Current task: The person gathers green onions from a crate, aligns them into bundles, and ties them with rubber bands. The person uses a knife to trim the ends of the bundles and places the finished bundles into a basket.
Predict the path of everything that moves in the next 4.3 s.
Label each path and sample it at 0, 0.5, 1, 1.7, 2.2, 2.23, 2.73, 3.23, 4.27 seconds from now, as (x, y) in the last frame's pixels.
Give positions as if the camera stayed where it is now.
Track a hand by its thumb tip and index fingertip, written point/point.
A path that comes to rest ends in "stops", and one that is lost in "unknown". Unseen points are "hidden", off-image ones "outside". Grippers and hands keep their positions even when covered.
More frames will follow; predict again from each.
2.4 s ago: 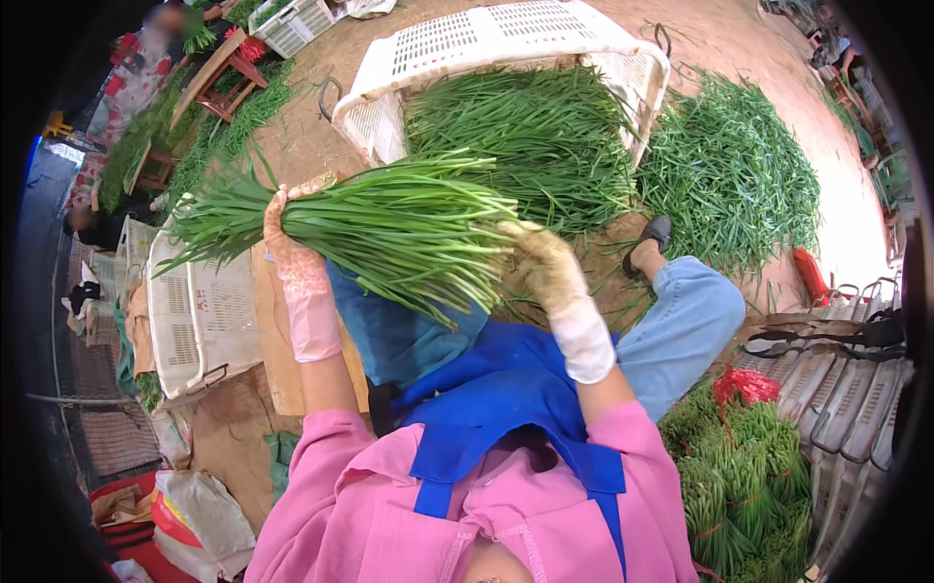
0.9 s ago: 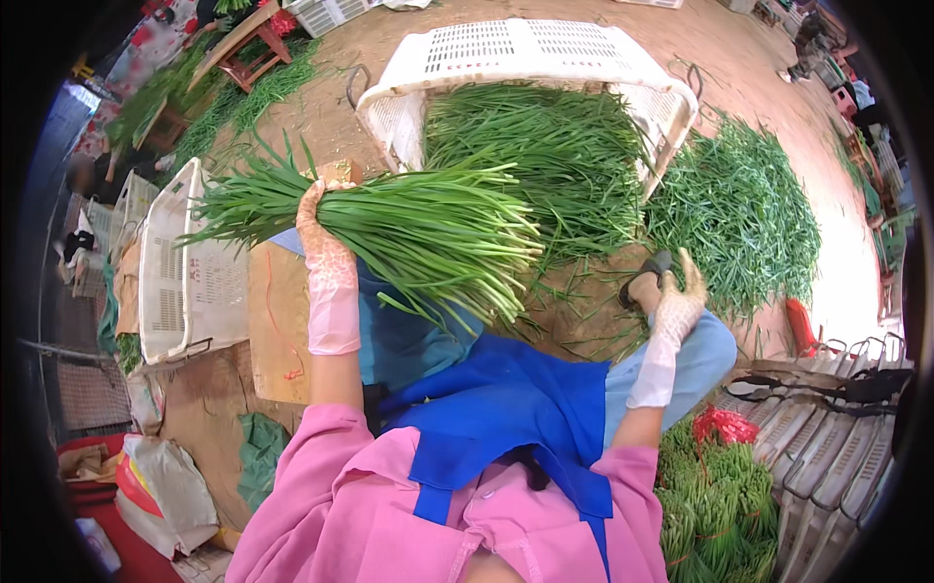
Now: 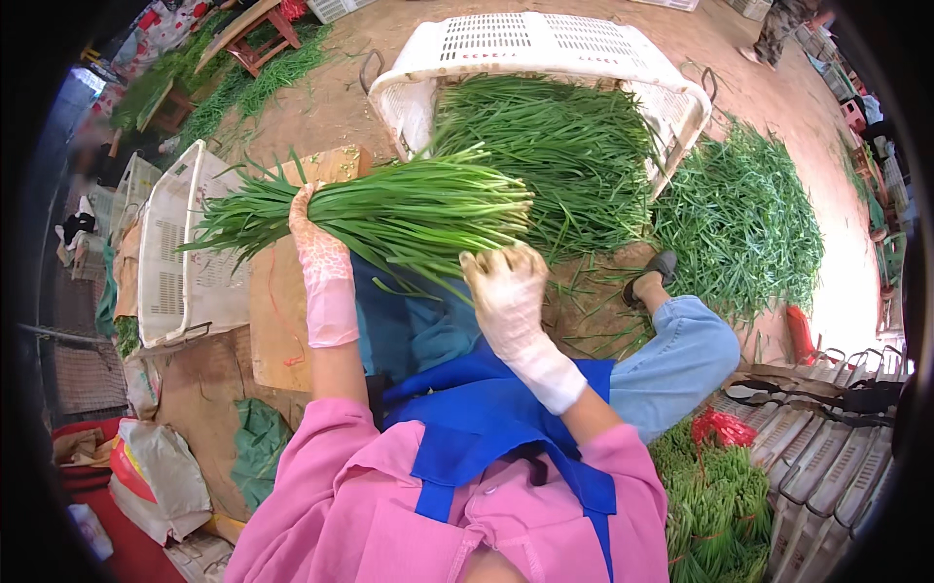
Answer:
bunch of green onions: (376, 214) (355, 234) (352, 242) (344, 245) (353, 243) (350, 243) (347, 248) (348, 251) (240, 183)
left hand: (303, 188)/(310, 185) (275, 218)/(279, 214) (271, 227)/(278, 219) (265, 234)/(274, 224) (271, 230)/(280, 218) (271, 230)/(280, 218) (266, 232)/(276, 222) (262, 238)/(270, 229) (118, 137)/(136, 112)
right hand: (478, 276)/(477, 268) (573, 267)/(575, 249) (537, 242)/(551, 214) (467, 252)/(483, 241) (538, 279)/(535, 266) (566, 276)/(565, 259) (470, 262)/(481, 255) (595, 264)/(596, 255) (419, 308)/(419, 312)

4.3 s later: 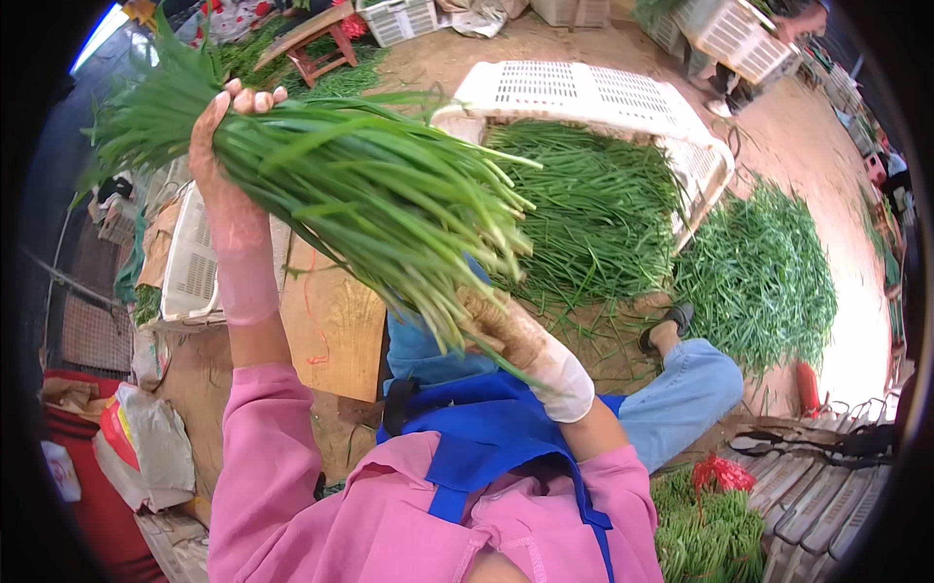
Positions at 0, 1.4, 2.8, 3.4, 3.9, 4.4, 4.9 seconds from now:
bunch of green onions: (321, 175) (254, 182) (287, 336) (314, 311) (312, 314) (300, 308) (313, 304)
left hand: (215, 102)/(236, 85) (214, 135)/(224, 129) (244, 329)/(248, 323) (268, 294)/(272, 290) (263, 293)/(277, 308) (295, 317)/(278, 299) (340, 288)/(341, 275)
right hand: (462, 313)/(460, 319) (555, 220)/(580, 155) (302, 297)/(315, 293) (361, 261)/(362, 252) (327, 286)/(333, 248) (346, 293)/(356, 261) (403, 247)/(401, 234)

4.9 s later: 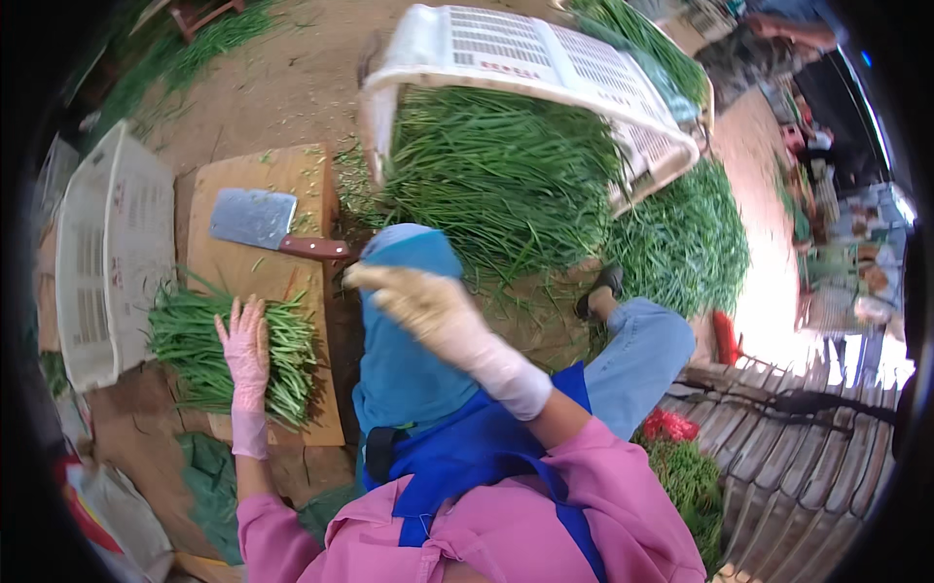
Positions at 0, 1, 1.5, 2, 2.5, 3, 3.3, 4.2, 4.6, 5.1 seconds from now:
bunch of green onions: (233, 347) (210, 339) stops
bunch of green onions: hidden hidden (503, 253) (505, 279) (565, 233) (513, 236) (567, 205) (571, 247) (549, 209) (516, 220)
left hand: (263, 323)/(259, 302) (435, 188)/(422, 188) (464, 261)/(443, 265) (475, 265)/(453, 293) (535, 237)/(539, 244) (528, 266)/(512, 254) (548, 263)/(546, 234) (594, 261)/(580, 209) (551, 234)/(557, 193) (523, 144)/(524, 155)
right hand: (377, 303)/(363, 276) (547, 251)/(537, 247) (472, 262)/(453, 266) (487, 304)/(469, 311) (536, 271)/(537, 265) (490, 298)/(522, 276) (581, 274)/(610, 232) (549, 250)/(585, 213) (514, 282)/(602, 211) (510, 345)/(519, 312)

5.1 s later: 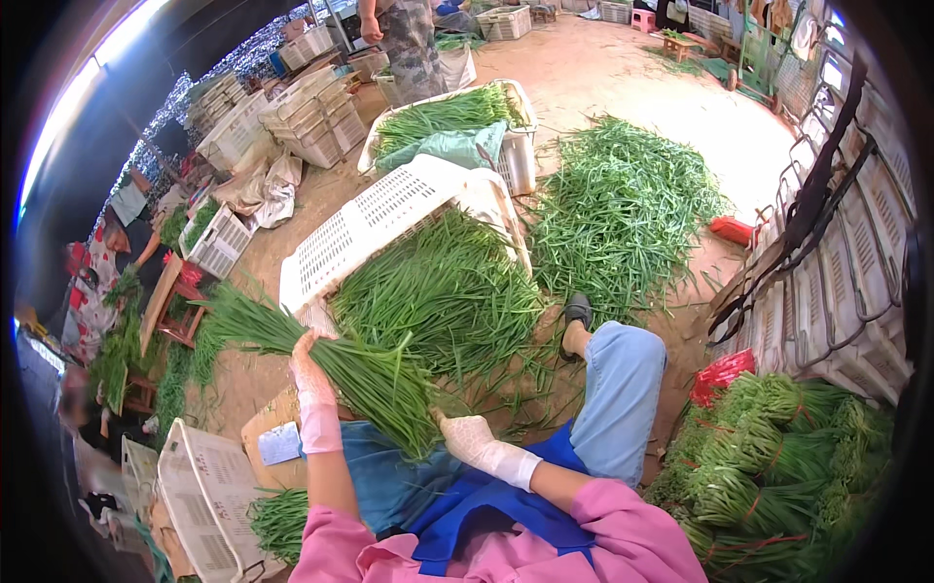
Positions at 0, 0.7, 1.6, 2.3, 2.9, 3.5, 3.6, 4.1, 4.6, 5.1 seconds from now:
bunch of green onions: (350, 367) (326, 373) (313, 392) (350, 400) (342, 396) (355, 402) (346, 402) (336, 406) stops
left hand: (312, 332)/(320, 335) (268, 341)/(275, 334) (278, 383)/(277, 366) (279, 367)/(286, 358) (266, 383)/(271, 376) (285, 382)/(290, 374) (276, 381)/(282, 373) (271, 389)/(271, 376) (272, 393)/(271, 381) (279, 398)/(276, 384)
right hand: (450, 436)/(439, 411) (405, 364)/(405, 347) (437, 360)/(439, 351) (437, 386)/(415, 387) (452, 375)/(441, 378) (423, 383)/(428, 381) (432, 379)/(432, 378) (419, 373)/(425, 367) (420, 395)/(417, 392) (406, 400)/(400, 396)

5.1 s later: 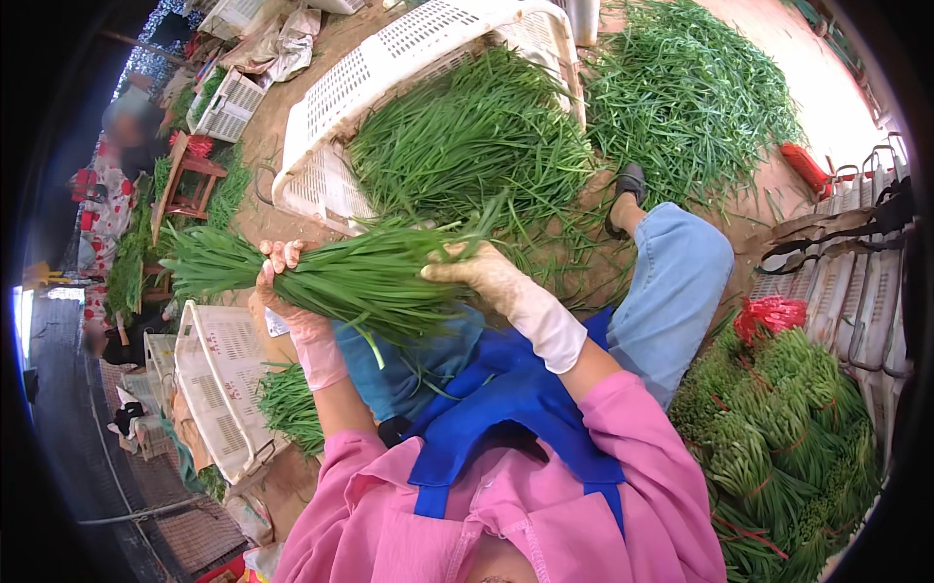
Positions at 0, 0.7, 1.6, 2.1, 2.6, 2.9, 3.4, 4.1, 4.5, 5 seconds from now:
bunch of green onions: (336, 274) (325, 284) (345, 305) (351, 315) (358, 285) (353, 275) (350, 271) (357, 256) (357, 250) (369, 225)
left hand: (268, 272)/(265, 254) (251, 289)/(244, 279) (282, 332)/(274, 305) (245, 317)/(234, 298) (254, 258)/(259, 245) (261, 262)/(265, 250) (267, 255)/(271, 242) (279, 231)/(286, 229) (286, 227)/(295, 220) (289, 236)/(296, 225)
right hand: (426, 270)/(420, 261) (514, 238)/(509, 232) (460, 244)/(464, 232) (473, 224)/(464, 219) (472, 269)/(471, 256) (464, 260)/(464, 257) (453, 249)/(469, 254) (520, 209)/(510, 216) (462, 234)/(456, 244) (428, 266)/(419, 258)

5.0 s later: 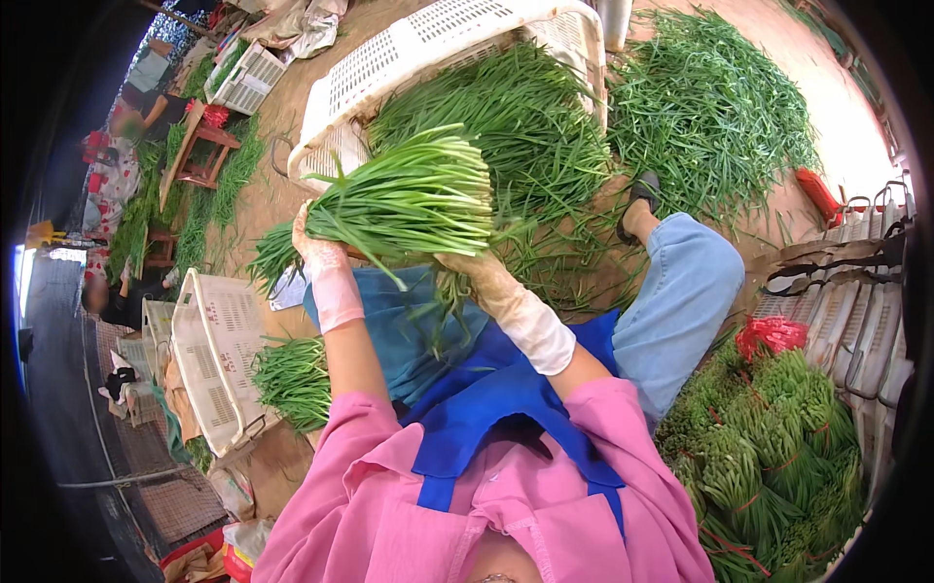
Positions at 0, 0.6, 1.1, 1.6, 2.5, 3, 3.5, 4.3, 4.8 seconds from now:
bunch of green onions: (382, 207) (382, 224) (400, 236) (394, 234) (363, 253) (377, 253) (373, 258) stops
left hand: (301, 211)/(309, 200) (296, 216)/(302, 207) (305, 220)/(311, 210) (306, 215)/(314, 203) (284, 247)/(292, 239) (295, 243)/(303, 242) (290, 247)/(297, 242) (283, 253)/(291, 246) (292, 243)/(299, 242)
right hand: (442, 250)/(433, 242) (452, 277)/(434, 240) (468, 310)/(451, 290) (445, 296)/(443, 264) (535, 221)/(534, 212) (437, 264)/(440, 259) (494, 331)/(495, 317) (508, 241)/(501, 242) (447, 261)/(457, 252)

